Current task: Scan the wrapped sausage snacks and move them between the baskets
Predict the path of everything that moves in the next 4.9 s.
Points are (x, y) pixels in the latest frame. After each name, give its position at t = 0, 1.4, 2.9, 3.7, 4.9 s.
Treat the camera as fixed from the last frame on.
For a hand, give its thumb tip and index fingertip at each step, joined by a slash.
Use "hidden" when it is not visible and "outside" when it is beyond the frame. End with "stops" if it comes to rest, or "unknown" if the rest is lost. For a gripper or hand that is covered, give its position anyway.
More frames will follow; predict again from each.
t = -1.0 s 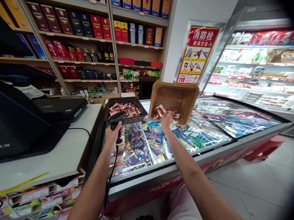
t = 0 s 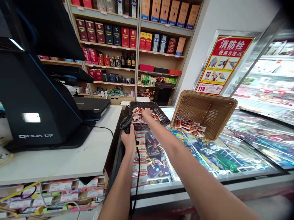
black handheld barcode scanner: (126, 123) (162, 131) (127, 122) (156, 128) (142, 123)
wrapped sausage snack: hidden hidden hidden (175, 124) (188, 121)
left hand: (132, 124)/(131, 130) (169, 139)/(159, 142) (133, 123)/(132, 128) (164, 134)/(155, 137) (149, 126)/(143, 130)

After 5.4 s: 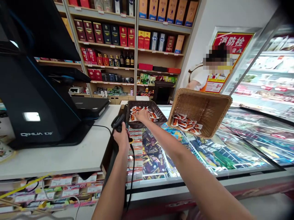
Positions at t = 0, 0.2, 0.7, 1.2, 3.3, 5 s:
black handheld barcode scanner: (119, 122) (124, 122) (137, 121) (152, 127) (136, 122) hidden
wrapped sausage snack: hidden hidden (158, 118) (166, 124) hidden hidden
right hand: (136, 115)/(138, 115) (134, 116)/(136, 116) (163, 119)/(162, 120) (172, 125)/(171, 126) (167, 115)/(164, 114) (154, 113)/(153, 111)

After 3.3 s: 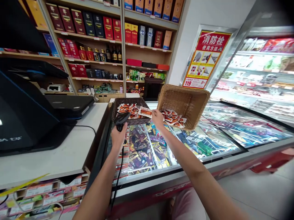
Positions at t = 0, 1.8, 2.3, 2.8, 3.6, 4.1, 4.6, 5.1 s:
black handheld barcode scanner: (121, 120) hidden hidden (136, 124) (137, 124) (111, 119) (118, 120) (124, 122)
wrapped sausage snack: hidden hidden (137, 110) (154, 120) (159, 118) hidden hidden hidden
right hand: (153, 111)/(150, 111) (141, 111)/(140, 109) (140, 109)/(139, 108) (158, 130)/(154, 130) (163, 124)/(159, 124) (177, 112)/(173, 108) (137, 118)/(139, 114) (152, 112)/(153, 111)

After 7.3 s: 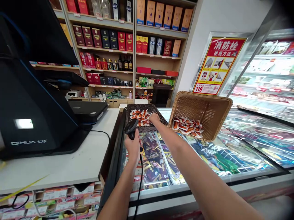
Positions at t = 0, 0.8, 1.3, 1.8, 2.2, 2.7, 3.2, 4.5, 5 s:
black handheld barcode scanner: (131, 128) (159, 128) (172, 126) (148, 126) (137, 128) (137, 128) (145, 129) hidden (120, 128)
wrapped sausage snack: hidden (179, 125) (185, 124) (202, 118) hidden hidden hidden hidden hidden
wrapped sausage snack: hidden hidden hidden hidden hidden hidden (167, 122) (185, 117) hidden
left hand: (137, 129)/(136, 135) (166, 132)/(159, 136) (179, 131)/(170, 135) (155, 130)/(148, 134) (144, 130)/(140, 137) (144, 132)/(141, 138) (152, 133)/(146, 138) unknown
right hand: (150, 116)/(151, 114) (182, 130)/(182, 124) (188, 128)/(188, 123) (204, 123)/(206, 119) (155, 112)/(154, 111) (144, 115)/(147, 114) (171, 125)/(169, 123) (187, 119)/(187, 118) (141, 111)/(140, 110)

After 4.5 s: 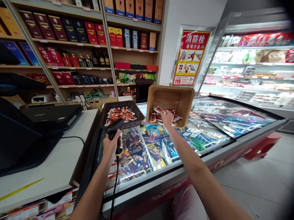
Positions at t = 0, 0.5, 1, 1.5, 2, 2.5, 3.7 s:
black handheld barcode scanner: hidden (89, 133) (98, 132) (121, 130) (124, 131) (125, 131) (100, 132)
wrapped sausage snack: hidden hidden hidden (142, 123) (146, 124) (148, 124) hidden
right hand: (162, 112)/(162, 112) (118, 111)/(117, 110) (116, 112)/(115, 113) (144, 132)/(142, 134) (150, 132)/(147, 133) (151, 130)/(149, 131) (115, 114)/(118, 113)

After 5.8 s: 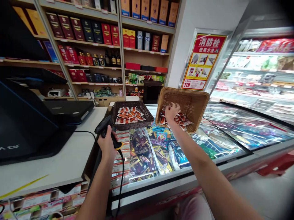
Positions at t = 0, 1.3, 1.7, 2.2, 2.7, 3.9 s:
black handheld barcode scanner: (104, 126) (124, 128) (139, 131) (139, 131) (123, 126) (107, 128)
wrapped sausage snack: hidden (144, 117) (161, 125) (160, 126) (167, 117) hidden
left hand: (111, 124)/(110, 131) (134, 130)/(130, 136) (146, 136)/(138, 141) (146, 138)/(139, 143) (131, 128)/(126, 133) (116, 126)/(114, 134)
right hand: (168, 106)/(170, 103) (144, 119)/(145, 115) (160, 128)/(161, 124) (160, 129)/(160, 124) (166, 118)/(169, 116) (133, 113)/(132, 111)

